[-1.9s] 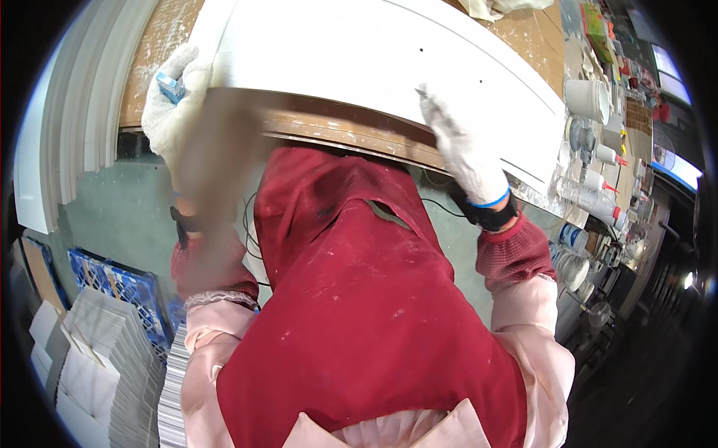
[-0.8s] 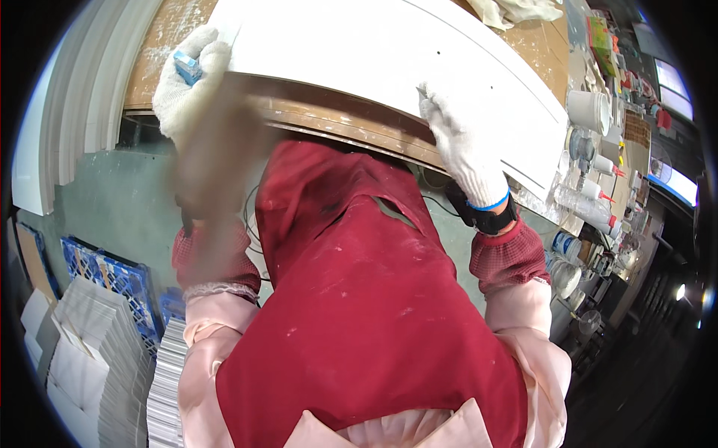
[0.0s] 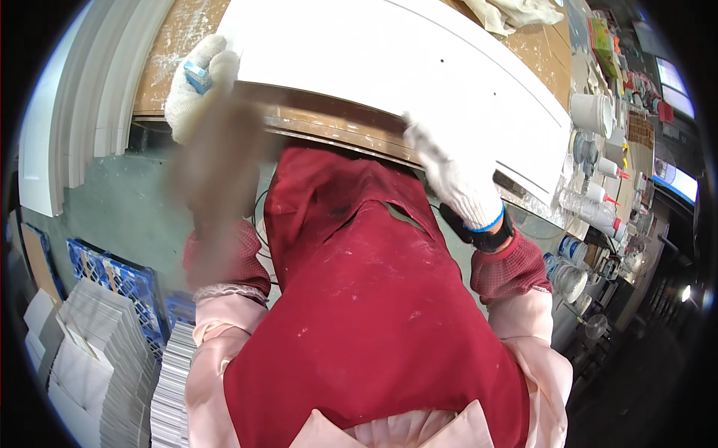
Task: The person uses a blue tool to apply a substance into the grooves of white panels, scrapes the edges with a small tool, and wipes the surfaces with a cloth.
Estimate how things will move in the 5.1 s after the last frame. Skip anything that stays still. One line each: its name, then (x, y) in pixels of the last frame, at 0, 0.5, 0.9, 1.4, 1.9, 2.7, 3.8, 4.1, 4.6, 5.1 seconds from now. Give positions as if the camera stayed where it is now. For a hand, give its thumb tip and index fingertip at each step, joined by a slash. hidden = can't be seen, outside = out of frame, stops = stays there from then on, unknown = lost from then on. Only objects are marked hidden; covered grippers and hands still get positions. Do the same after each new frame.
white panel with two holes: (440, 73) (440, 72) (441, 72) (439, 72) (439, 71) (430, 67) (405, 49) (383, 36) (395, 51) (452, 78)
blue applicator tool: (196, 77) (200, 77) (205, 78) (195, 82) (192, 78) (170, 99) (202, 94) (201, 94) (197, 98) (380, 155)
left hand: (233, 56)/(221, 42) (231, 59)/(220, 42) (232, 60)/(221, 44) (242, 75)/(249, 54) (226, 67)/(222, 45) (176, 72)/(199, 49) (223, 72)/(225, 55) (223, 71)/(221, 53) (220, 74)/(213, 60) (375, 130)/(376, 95)
right hand: (414, 142)/(422, 111) (360, 117)/(355, 94) (330, 108)/(316, 87) (525, 173)/(532, 169) (416, 121)/(426, 107) (279, 35)/(279, 32) (295, 94)/(260, 93) (268, 70)/(229, 77) (379, 105)/(337, 106) (250, 27)/(223, 34)

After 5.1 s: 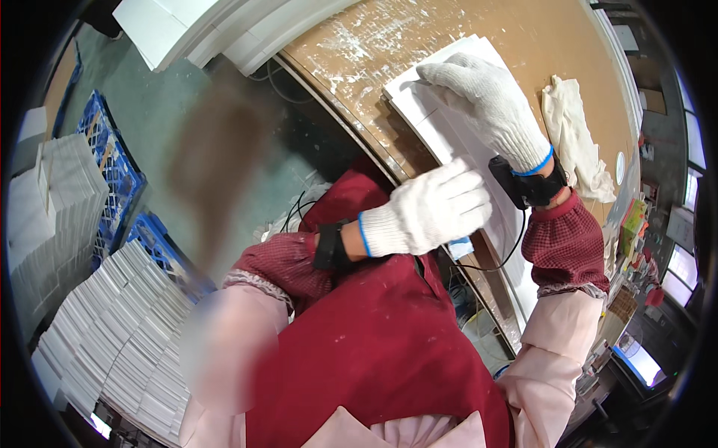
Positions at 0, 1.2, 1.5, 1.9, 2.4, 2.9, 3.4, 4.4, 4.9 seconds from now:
white panel with two holes: (494, 185) (494, 185) (494, 185) (494, 185) (494, 185) (494, 185) (494, 185) (549, 238) (536, 229)
blue applicator tool: (459, 246) (466, 242) (463, 239) (457, 232) (448, 221) (447, 223) (446, 220) (450, 223) (442, 213)
left hand: (465, 227)/(484, 207) (473, 219)/(490, 202) (471, 216)/(491, 200) (467, 209)/(487, 195) (457, 204)/(485, 191) (455, 207)/(483, 192) (456, 206)/(481, 189) (473, 213)/(477, 189) (459, 203)/(463, 176)
right hand: (446, 90)/(424, 74) (495, 51)/(492, 46) (491, 69)/(495, 66) (560, 211)/(561, 203) (543, 170)/(542, 166) (569, 260)/(568, 260) (516, 110)/(515, 109) (563, 264)/(562, 261) (553, 307)/(555, 301)

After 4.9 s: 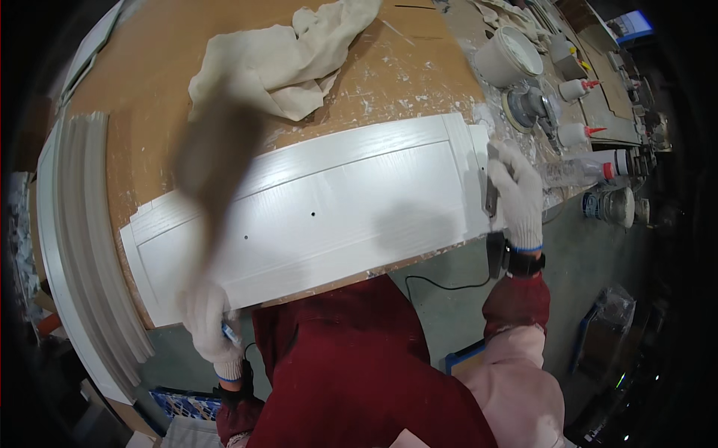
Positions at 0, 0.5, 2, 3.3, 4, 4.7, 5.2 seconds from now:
white panel with two holes: (292, 222) (290, 214) (55, 260) stops
white panel with one hole: hidden hidden (195, 256) (292, 209) (291, 208) (291, 208) (291, 215)
blue applicator tool: (230, 333) (230, 332) (256, 313) (147, 307) (362, 318) (405, 307) (480, 134)
small flat scraper: (491, 193) (500, 204) hidden (485, 270) (505, 196) hidden hidden
left hand: (236, 305)/(216, 292) (236, 306)/(215, 300) (244, 297)/(226, 282) (162, 290)/(151, 266) (393, 325)/(404, 282) (412, 332)/(400, 278) (337, 268)/(341, 244)
right hand: (494, 163)/(493, 148) (505, 196)/(512, 167) (153, 218)/(154, 206) (486, 260)/(485, 241) (498, 198)/(511, 185) (413, 318)/(404, 276) (484, 150)/(482, 114)

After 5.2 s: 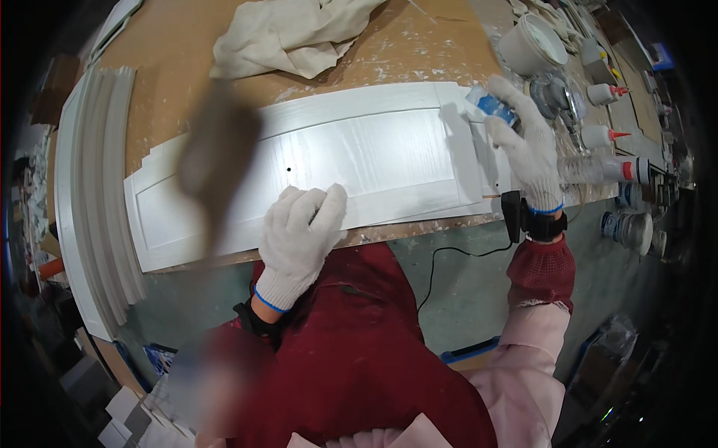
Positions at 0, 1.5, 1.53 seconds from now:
white panel with one hole: (295, 169) (286, 194) (286, 194)
blue applicator tool: (491, 106) (475, 94) (474, 95)
right hand: (494, 121)/(495, 88) (482, 101)/(475, 78) (482, 101)/(474, 78)

